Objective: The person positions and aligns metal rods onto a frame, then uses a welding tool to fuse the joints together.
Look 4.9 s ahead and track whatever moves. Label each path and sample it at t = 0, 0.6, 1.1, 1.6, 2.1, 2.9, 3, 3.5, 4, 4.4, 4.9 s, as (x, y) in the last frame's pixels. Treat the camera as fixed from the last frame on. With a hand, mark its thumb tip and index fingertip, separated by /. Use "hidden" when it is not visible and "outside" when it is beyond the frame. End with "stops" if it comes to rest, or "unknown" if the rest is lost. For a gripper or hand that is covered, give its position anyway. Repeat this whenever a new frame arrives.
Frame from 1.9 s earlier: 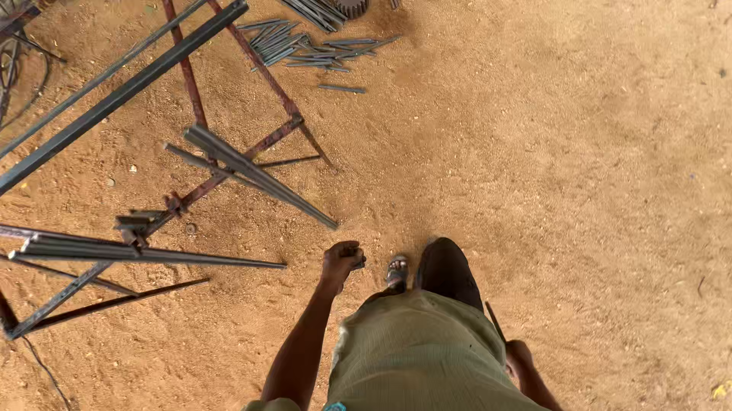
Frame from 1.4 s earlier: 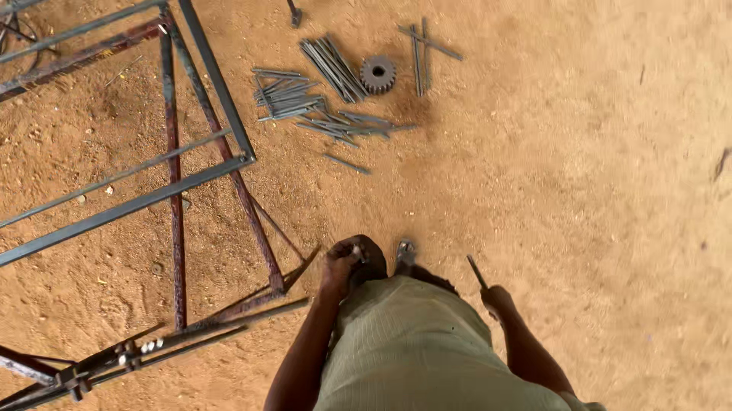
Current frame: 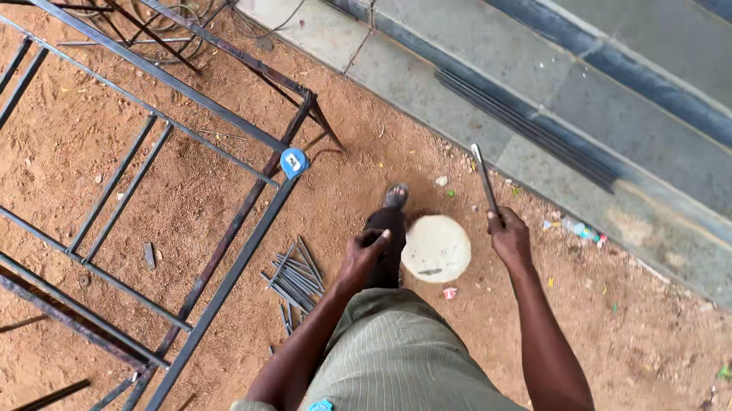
long thin metal rod: (489, 194) (301, 15) outside (155, 35) outside (154, 53) (156, 46) (170, 23) (165, 20) (161, 13) (162, 12)
left hand: (389, 231)/(391, 239) (310, 10)/(325, 22) outside (137, 33)/(152, 27) outside (150, 48)/(145, 56) (146, 40)/(148, 50) (164, 18)/(180, 16) (159, 14)/(174, 19) (153, 9)/(167, 15) (156, 8)/(166, 7)
right hand: (490, 215)/(490, 214) (333, 11)/(321, 2) outside outside/(176, 5) (130, 31)/(140, 38) outside outside (90, 22)/(94, 30) (122, 56)/(125, 61) (131, 59)/(133, 65) (131, 56)/(133, 65)

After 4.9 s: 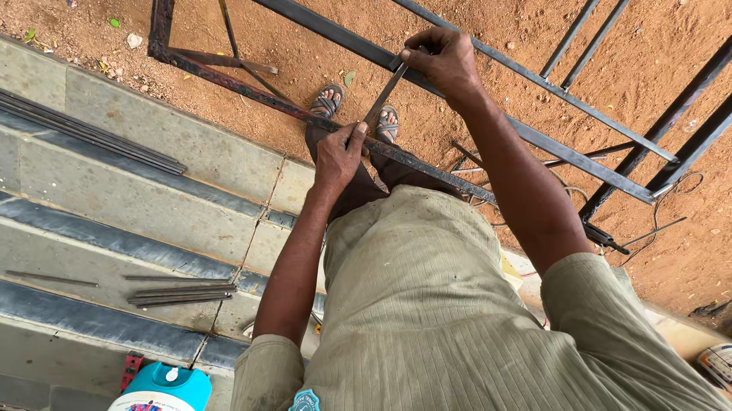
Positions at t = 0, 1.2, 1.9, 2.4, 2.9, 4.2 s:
long thin metal rod: (364, 124) (348, 129) (341, 127) (292, 85) outside outside
short metal rod piece: hidden (451, 76) (416, 72) (417, 72) (406, 59) hidden
left hand: (364, 124)/(366, 134) (353, 125)/(349, 129) (355, 126)/(345, 121) (302, 87)/(293, 91) outside outside
right hand: (405, 55)/(409, 47) (461, 78)/(460, 69) (425, 70)/(425, 63) (423, 72)/(422, 67) (409, 59)/(403, 56) outside

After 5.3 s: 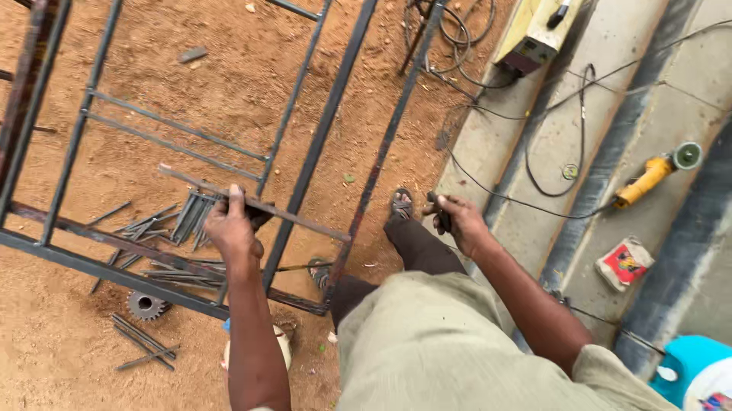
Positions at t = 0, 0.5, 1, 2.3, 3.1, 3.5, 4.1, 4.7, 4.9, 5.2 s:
long thin metal rod: (254, 204) (330, 72) (315, 46) (294, 100) (287, 102) (282, 93) (285, 93) (284, 85) stops
short metal rod piece: (432, 201) (530, 105) (475, 24) outside outside outside (310, 10) stops
left hand: (236, 188)/(245, 196) (316, 54)/(324, 64) (318, 31)/(313, 44) (293, 104)/(289, 86) (285, 98)/(285, 89) (296, 75)/(283, 68) (313, 32)/(304, 25) (311, 19)/(307, 21) stops
right hand: (443, 202)/(434, 203) (540, 101)/(531, 105) (483, 20)/(478, 25) outside outside/(432, 1) outside (310, 3)/(309, 2) (313, 2)/outside (321, 2)/outside (320, 2)/outside

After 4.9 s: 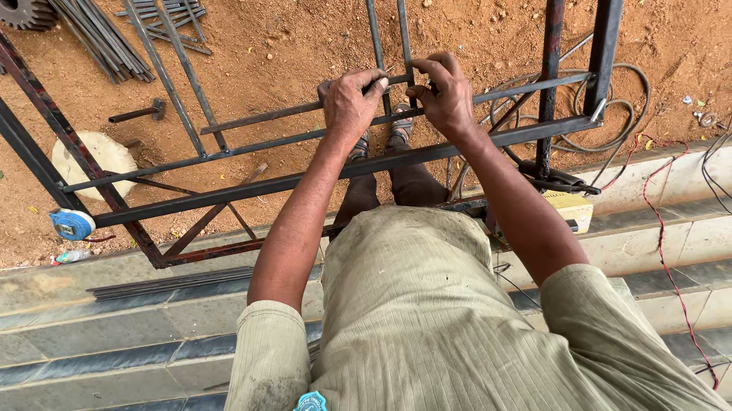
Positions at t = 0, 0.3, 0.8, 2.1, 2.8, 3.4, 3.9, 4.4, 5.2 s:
left hand: (385, 85)/(382, 79) (385, 85)/(383, 77) (373, 98)/(371, 84) (380, 91)/(378, 89) stops

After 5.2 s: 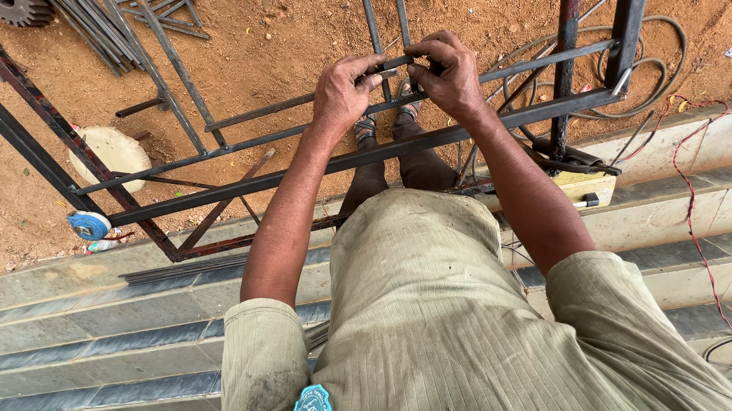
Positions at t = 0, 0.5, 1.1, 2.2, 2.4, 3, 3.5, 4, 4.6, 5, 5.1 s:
short metal rod piece: hidden hidden (404, 103) (401, 81) stops
left hand: (379, 83)/(382, 61) (376, 81)/(374, 56) (389, 116)/(386, 98) (388, 97)/(382, 86) stops
right hand: (408, 69)/(409, 52) (427, 60)/(430, 29) (408, 106)/(403, 75) (405, 88)/(412, 57) (411, 91)/(424, 74) (411, 83)/(418, 75) stops

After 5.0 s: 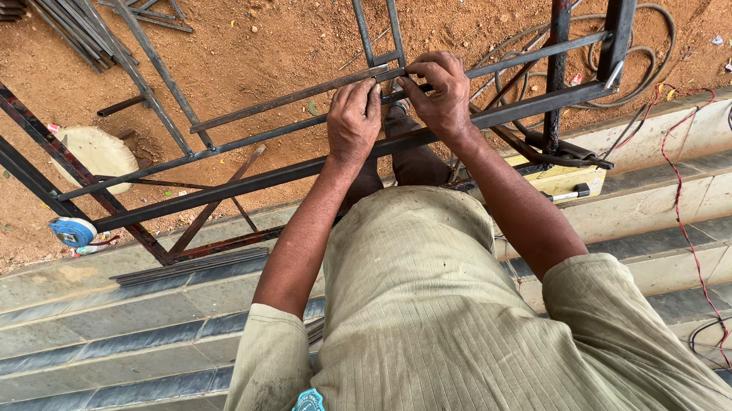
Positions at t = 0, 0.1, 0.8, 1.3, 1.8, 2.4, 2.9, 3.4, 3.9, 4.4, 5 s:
left hand: (378, 92)/(371, 83) (378, 93)/(370, 83) (380, 92)/(373, 53) (383, 88)/(373, 62) (381, 85)/(372, 59) (352, 103)/(326, 73) (327, 158)/(310, 148) (356, 174)/(343, 164) (410, 208)/(404, 198) (475, 236)/(476, 228) (425, 229)/(423, 223)
right hand: (399, 81)/(408, 72) (399, 82)/(409, 71) (428, 90)/(442, 72) (437, 92)/(449, 77) (454, 110)/(468, 95) (487, 158)/(494, 157) (534, 173)/(566, 168) (530, 158)/(554, 145) (531, 159)/(565, 142) (494, 247)/(503, 238) (537, 193)/(584, 178)

